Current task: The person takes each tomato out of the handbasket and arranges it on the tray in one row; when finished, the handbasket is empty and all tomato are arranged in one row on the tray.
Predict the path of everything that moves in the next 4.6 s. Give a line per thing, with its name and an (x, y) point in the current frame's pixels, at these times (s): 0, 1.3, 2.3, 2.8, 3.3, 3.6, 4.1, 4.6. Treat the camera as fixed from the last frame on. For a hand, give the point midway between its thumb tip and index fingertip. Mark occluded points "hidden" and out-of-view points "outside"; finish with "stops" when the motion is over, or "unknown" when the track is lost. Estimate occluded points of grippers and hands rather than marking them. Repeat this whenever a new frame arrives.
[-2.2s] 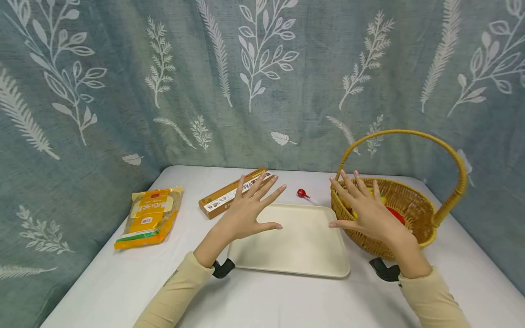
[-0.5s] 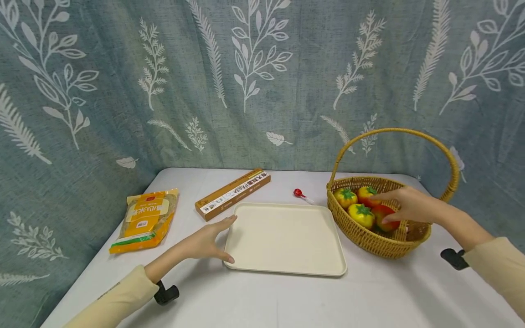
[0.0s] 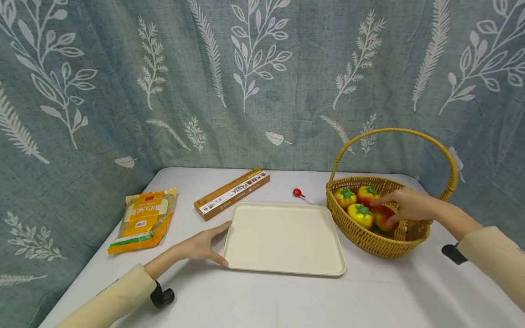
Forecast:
red and yellow tomato: (384, 218) (384, 219) (385, 217) (392, 208) (390, 200) (378, 195) (346, 193) (311, 190)
right hand: (379, 213) (381, 215) (385, 214) (393, 206) (395, 198) (387, 192) (357, 191) (326, 188)

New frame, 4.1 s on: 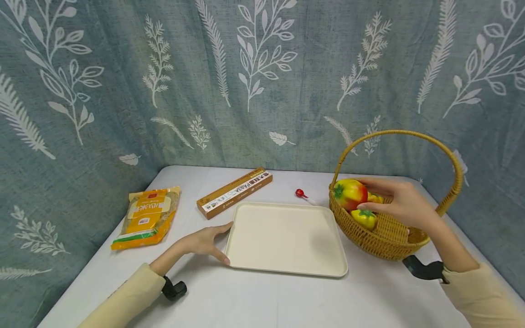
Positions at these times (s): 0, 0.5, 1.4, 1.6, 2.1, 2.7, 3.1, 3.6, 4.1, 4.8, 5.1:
red and yellow tomato: (350, 194) (315, 190) (277, 208) (270, 214) (260, 220) (265, 224) (267, 226) (265, 225) (250, 224) stops
right hand: (361, 192) (329, 189) (289, 205) (281, 210) (270, 216) (276, 221) (274, 221) (272, 221) (257, 218) stops

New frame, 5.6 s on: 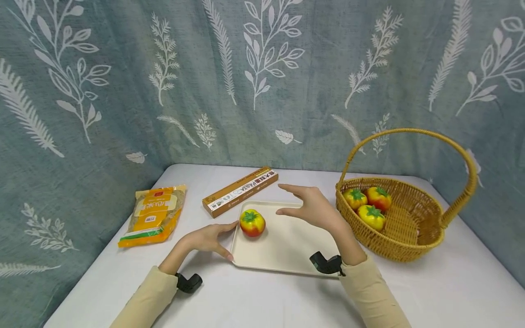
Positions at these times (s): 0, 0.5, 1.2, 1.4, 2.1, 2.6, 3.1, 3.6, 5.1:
red and yellow tomato: (379, 199) (379, 199) (379, 199) (379, 199) (379, 199) (379, 199) (378, 197) (380, 196) (374, 178)
right hand: (284, 198) (315, 181) (379, 165) (381, 163) (381, 178) (380, 188) (380, 192) (382, 191) (379, 172)

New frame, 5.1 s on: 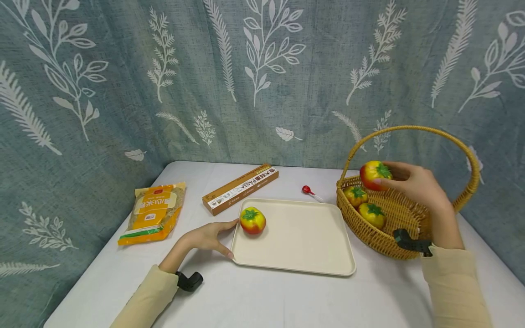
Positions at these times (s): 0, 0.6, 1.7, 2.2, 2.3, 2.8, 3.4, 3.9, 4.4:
red and yellow tomato: (376, 176) (352, 184) (298, 209) (285, 218) (283, 219) stops
right hand: (381, 170) (358, 179) (303, 204) (289, 212) (288, 213) (285, 215) (284, 214) (288, 210) (297, 202)

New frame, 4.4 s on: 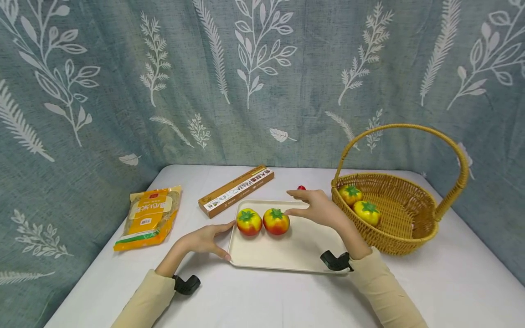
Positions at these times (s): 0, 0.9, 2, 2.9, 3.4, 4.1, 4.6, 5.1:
red and yellow tomato: (351, 194) (351, 194) (351, 194) (350, 195) (350, 195) (354, 188) (360, 181) (362, 177)
right hand: (292, 202) (340, 175) (357, 174) (351, 189) (352, 189) (359, 183) (365, 178) (368, 173)

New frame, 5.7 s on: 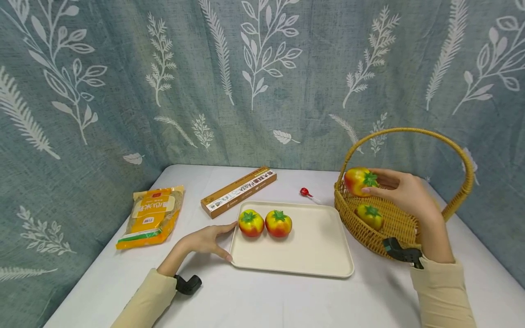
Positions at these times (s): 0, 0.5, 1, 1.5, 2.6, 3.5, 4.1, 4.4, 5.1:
red and yellow tomato: (360, 181) (346, 185) (333, 193) (323, 200) (309, 223) (305, 226) stops
right hand: (369, 179) (356, 182) (342, 190) (331, 196) (315, 217) (311, 220) (311, 219) (313, 216) (335, 198)

